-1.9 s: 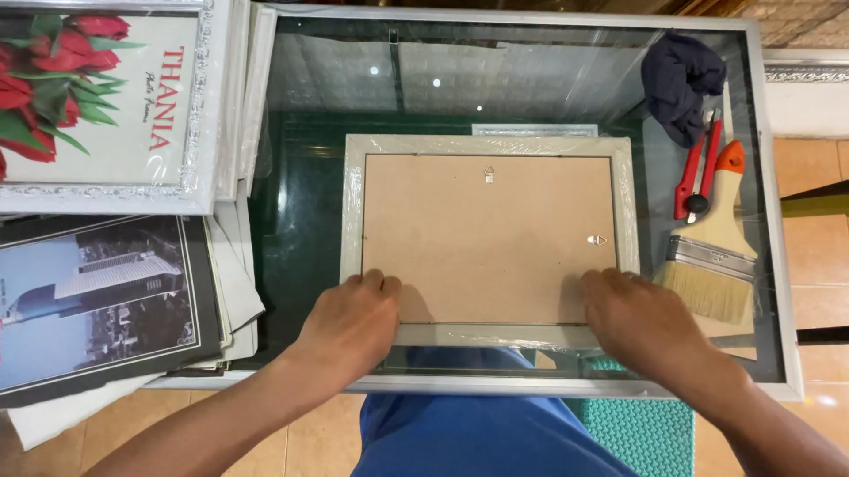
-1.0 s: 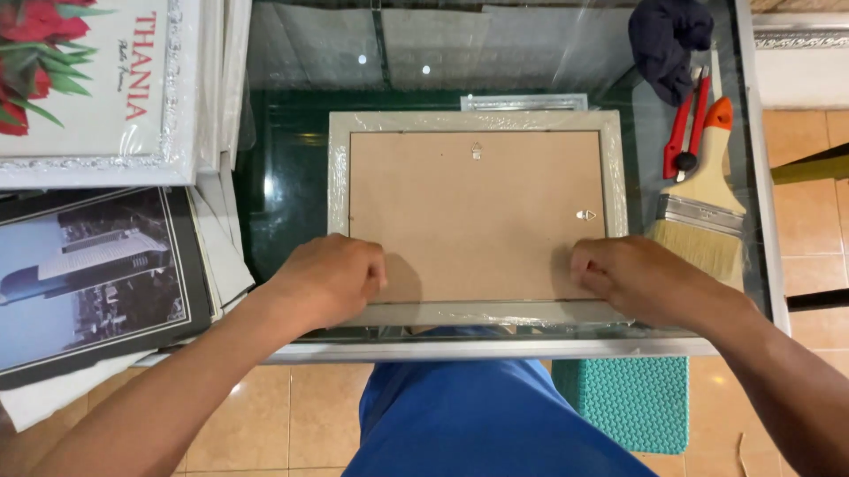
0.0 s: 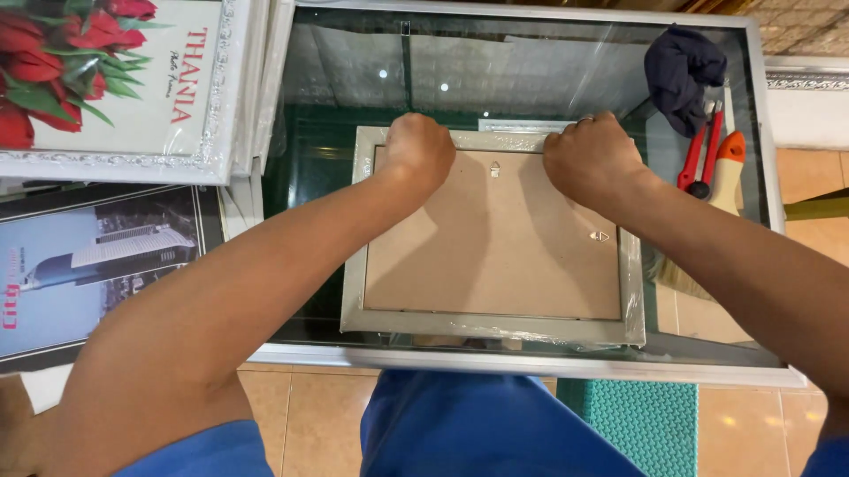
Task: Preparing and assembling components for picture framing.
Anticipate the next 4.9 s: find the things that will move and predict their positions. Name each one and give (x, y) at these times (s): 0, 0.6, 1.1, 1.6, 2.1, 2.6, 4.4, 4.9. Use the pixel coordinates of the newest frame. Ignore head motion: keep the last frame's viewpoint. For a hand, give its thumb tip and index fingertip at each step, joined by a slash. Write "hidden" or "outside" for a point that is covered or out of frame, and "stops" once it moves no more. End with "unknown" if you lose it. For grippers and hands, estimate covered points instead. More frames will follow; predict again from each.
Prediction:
white picture frame with domed building print: (494, 236) (493, 234) (506, 92) (522, 224) (527, 251) (507, 272) (604, 431) (568, 231)
left hand: (424, 149)/(423, 152) (396, 168)/(383, 172) (357, 106)/(307, 85) (297, 171)/(271, 208) (317, 194)/(289, 227) (328, 217)/(286, 197) (503, 122)/(471, 77) (507, 122)/(475, 76)
right hand: (572, 151)/(571, 152) (596, 180)/(613, 169) (661, 103)/(683, 89) (739, 181)/(747, 203) (727, 205)/(761, 231) (691, 257)/(702, 252) outside (602, 312)/(587, 313)

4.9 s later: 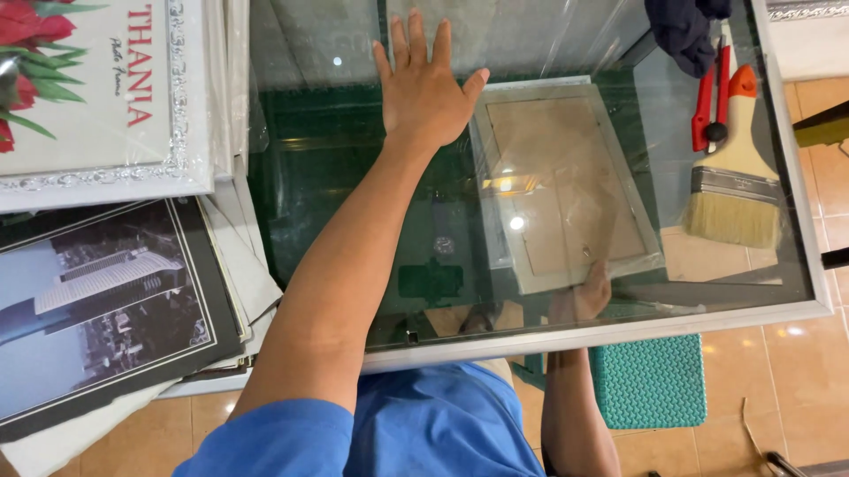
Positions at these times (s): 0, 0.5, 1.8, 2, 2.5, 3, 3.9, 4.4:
white picture frame with red tulip print: (80, 86) (80, 86) (80, 86) (80, 86) outside outside hidden hidden
left hand: (480, 73)/(438, 25) (482, 72)/(439, 24) outside outside outside outside unknown
right hand: (600, 264)/(585, 268) (575, 252)/(551, 261) (522, 85)/(547, 32) (520, 86)/(544, 31) (519, 85)/(543, 31) (518, 84)/(543, 32) (512, 84)/(539, 35) (534, 69)/(551, 25)

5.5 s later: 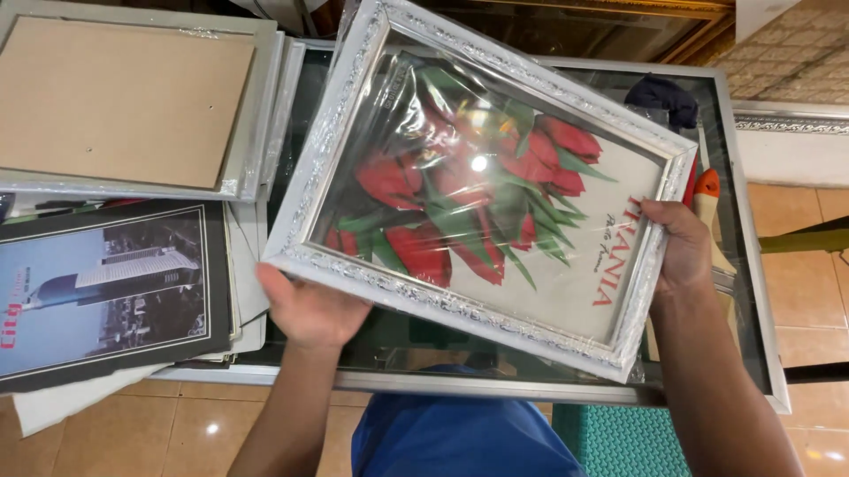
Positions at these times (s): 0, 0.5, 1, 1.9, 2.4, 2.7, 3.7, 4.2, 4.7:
white picture frame with red tulip print: (484, 186) (481, 221) (497, 207) (488, 235) (482, 233) (477, 227) (477, 238) stops
brown backing board: (113, 101) (113, 101) (113, 101) (113, 101) (113, 101) (113, 101) (106, 133) (107, 122) (134, 124)
clear plastic wrap: hidden hidden (394, 137) (480, 136) (480, 136) (480, 136) (478, 141) (489, 81) (516, 73)
left hand: (271, 269)/(325, 217) (318, 256)/(347, 205) (327, 181)/(344, 163) (347, 215)/(371, 193) (375, 223)/(365, 180) (391, 226)/(375, 180) outside/(6, 168) (18, 157)/(27, 173) outside
right hand: (654, 213)/(627, 190) (647, 212)/(622, 203) (706, 226)/(677, 208) (620, 269)/(582, 240) (615, 274)/(585, 241) (568, 274)/(558, 235) (534, 127)/(564, 101) (567, 48)/(578, 23) (596, 23)/(584, 33)

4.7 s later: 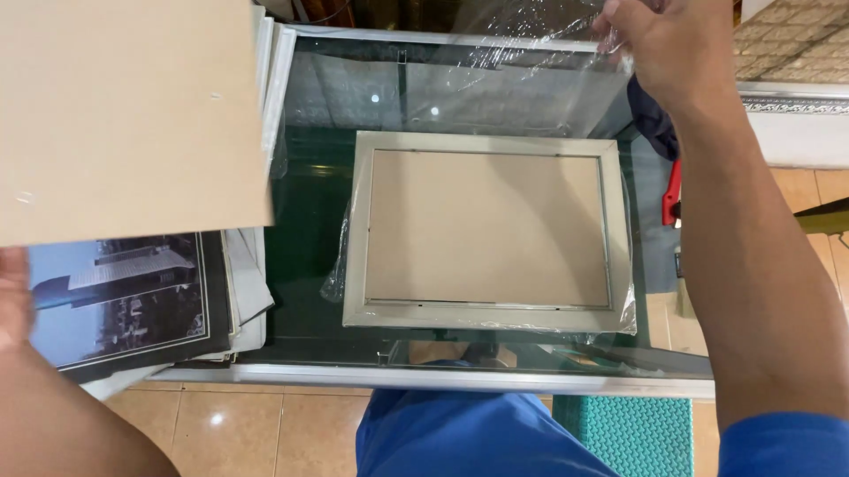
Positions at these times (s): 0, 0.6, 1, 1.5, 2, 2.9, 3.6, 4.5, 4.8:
brown backing board: (126, 117) (251, 189) (503, 154) (492, 224) (499, 223) (504, 178) (488, 224) stops
clear plastic wrap: (531, 60) (527, 217) (524, 280) hidden hidden (480, 278) hidden hidden hidden
left hand: outside (220, 330)/(159, 255) (460, 257)/(451, 211) (482, 331)/(469, 292) (489, 329)/(483, 284) (486, 319)/(485, 297) (495, 337)/(487, 278) (398, 175)/(386, 145) (404, 174)/(381, 136)
right hand: (614, 4)/(601, 16) (562, 305)/(539, 305) (654, 225)/(640, 169) (619, 297)/(622, 233) (616, 308)/(633, 243) (602, 140)/(619, 157) (558, 216)/(573, 160) (556, 206)/(580, 176) (554, 209)/(579, 176)

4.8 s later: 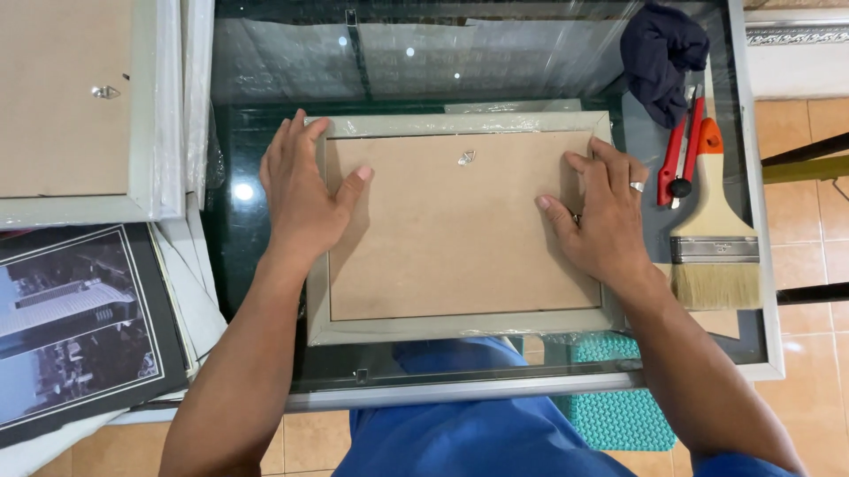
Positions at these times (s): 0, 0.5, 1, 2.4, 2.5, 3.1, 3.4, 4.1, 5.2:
red utility knife: (670, 164) (670, 164) (670, 164) (408, 182) (385, 179) (356, 323) (382, 195) (504, 128) (647, 331)
left hand: (362, 170)/(330, 127) (368, 174)/(331, 123) (347, 146)/(307, 100) (316, 131)/(315, 115) (317, 129)/(316, 115) (316, 127)/(310, 119) (320, 127)/(315, 118) (329, 132)/(312, 120) (336, 132)/(314, 120)
right hand: (540, 197)/(568, 157) (537, 173)/(552, 156) (523, 193)/(560, 132) (442, 207)/(422, 169) (414, 200)/(402, 161) (384, 340)/(368, 310) (419, 191)/(402, 177) (549, 115)/(525, 114) (675, 325)/(680, 332)

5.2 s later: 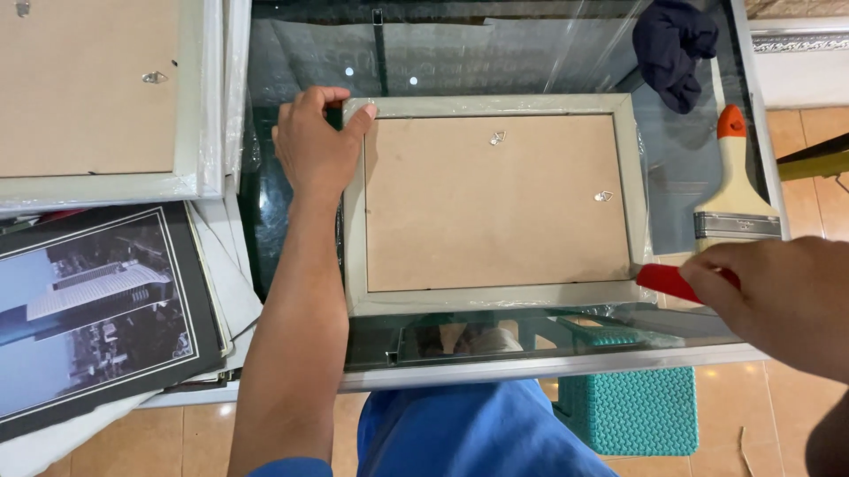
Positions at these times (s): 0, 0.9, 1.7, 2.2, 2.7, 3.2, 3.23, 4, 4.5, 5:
red utility knife: (679, 281) (397, 213) (606, 256) (493, 144) (407, 102) (545, 92) (555, 92) (660, 150) (662, 254) (388, 125)
left hand: (368, 113)/(347, 102) (351, 102)/(345, 98) stops
right hand: (704, 277)/(707, 287) (418, 237)/(403, 208) (678, 251)/(628, 251) (551, 138)/(520, 129) (454, 89)/(417, 89) (599, 81)/(561, 79) (610, 81)/(572, 80) (690, 163)/(692, 135) (694, 264)/(684, 241) (416, 142)/(398, 123)

